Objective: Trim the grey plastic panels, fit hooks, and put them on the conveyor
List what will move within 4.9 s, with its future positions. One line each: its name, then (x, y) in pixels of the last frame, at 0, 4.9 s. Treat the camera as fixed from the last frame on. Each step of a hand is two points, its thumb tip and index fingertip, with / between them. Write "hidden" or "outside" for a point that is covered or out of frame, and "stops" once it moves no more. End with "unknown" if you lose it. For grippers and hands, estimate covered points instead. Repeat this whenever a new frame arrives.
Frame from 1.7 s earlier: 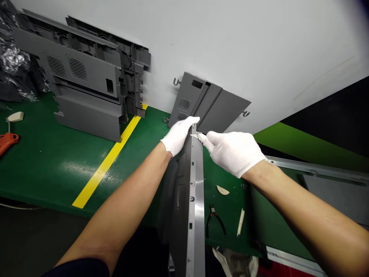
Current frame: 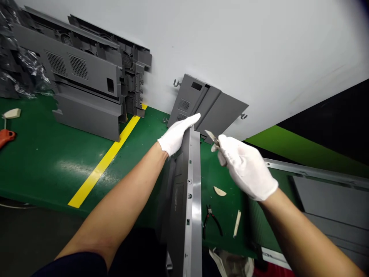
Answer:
grey plastic panel: (186, 200) (198, 207)
metal utility knife: (214, 140) (235, 206)
left hand: (199, 117)/(198, 123) (215, 123)/(203, 133)
right hand: (221, 140)/(216, 158) (240, 208)/(238, 225)

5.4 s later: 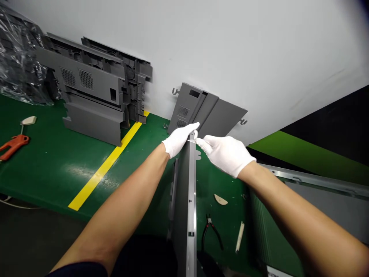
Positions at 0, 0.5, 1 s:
right hand: (198, 141)/(208, 153) (199, 147)/(213, 154) (199, 149)/(214, 156)

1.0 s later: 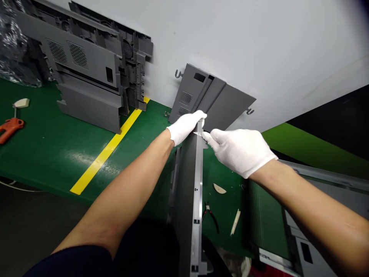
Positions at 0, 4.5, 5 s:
metal utility knife: (202, 135) hidden (249, 218)
black and red cutting pliers: (209, 215) hidden (198, 203)

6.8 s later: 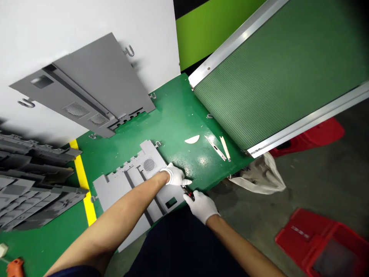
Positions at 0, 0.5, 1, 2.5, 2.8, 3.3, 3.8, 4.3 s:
grey plastic panel: (135, 196) (134, 196) (132, 195) (134, 193) (135, 193) (133, 190) (132, 182) (126, 168)
black and red cutting pliers: (190, 195) (191, 194) (196, 194) (161, 154) (160, 153) (161, 151) (161, 151) (196, 171)
right hand: (186, 195)/(193, 199) (188, 195)/(195, 201) (194, 194)/(200, 201) (158, 154)/(166, 163) (157, 152)/(165, 161) (157, 152)/(165, 159) (157, 151)/(163, 159) (198, 169)/(195, 178)

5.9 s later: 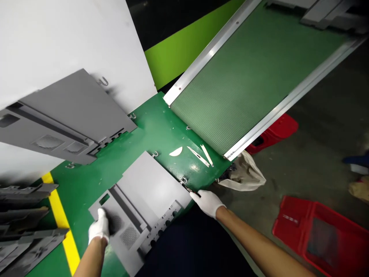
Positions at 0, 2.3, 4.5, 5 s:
grey plastic panel: hidden (138, 212) (145, 202) (140, 210)
black and red cutting pliers: (193, 192) (186, 191) (206, 185) (160, 170)
right hand: (192, 193)/(199, 202) (182, 191)/(189, 197) (202, 185)/(201, 199) (158, 170)/(164, 179)

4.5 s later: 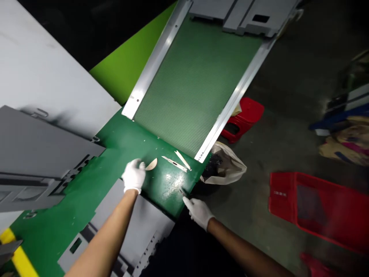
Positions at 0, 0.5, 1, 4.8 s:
grey plastic panel: (118, 239) (113, 250) (110, 249) hidden
metal utility knife: (175, 164) (175, 164) (175, 164) (151, 181)
black and red cutting pliers: (186, 195) (138, 191) (139, 192) (158, 224)
left hand: (145, 164)/(142, 162) (119, 180)/(123, 181) (120, 181)/(124, 181) outside
right hand: (181, 197)/(184, 211) (133, 194)/(145, 199) (133, 194)/(145, 199) (141, 194)/(147, 194)

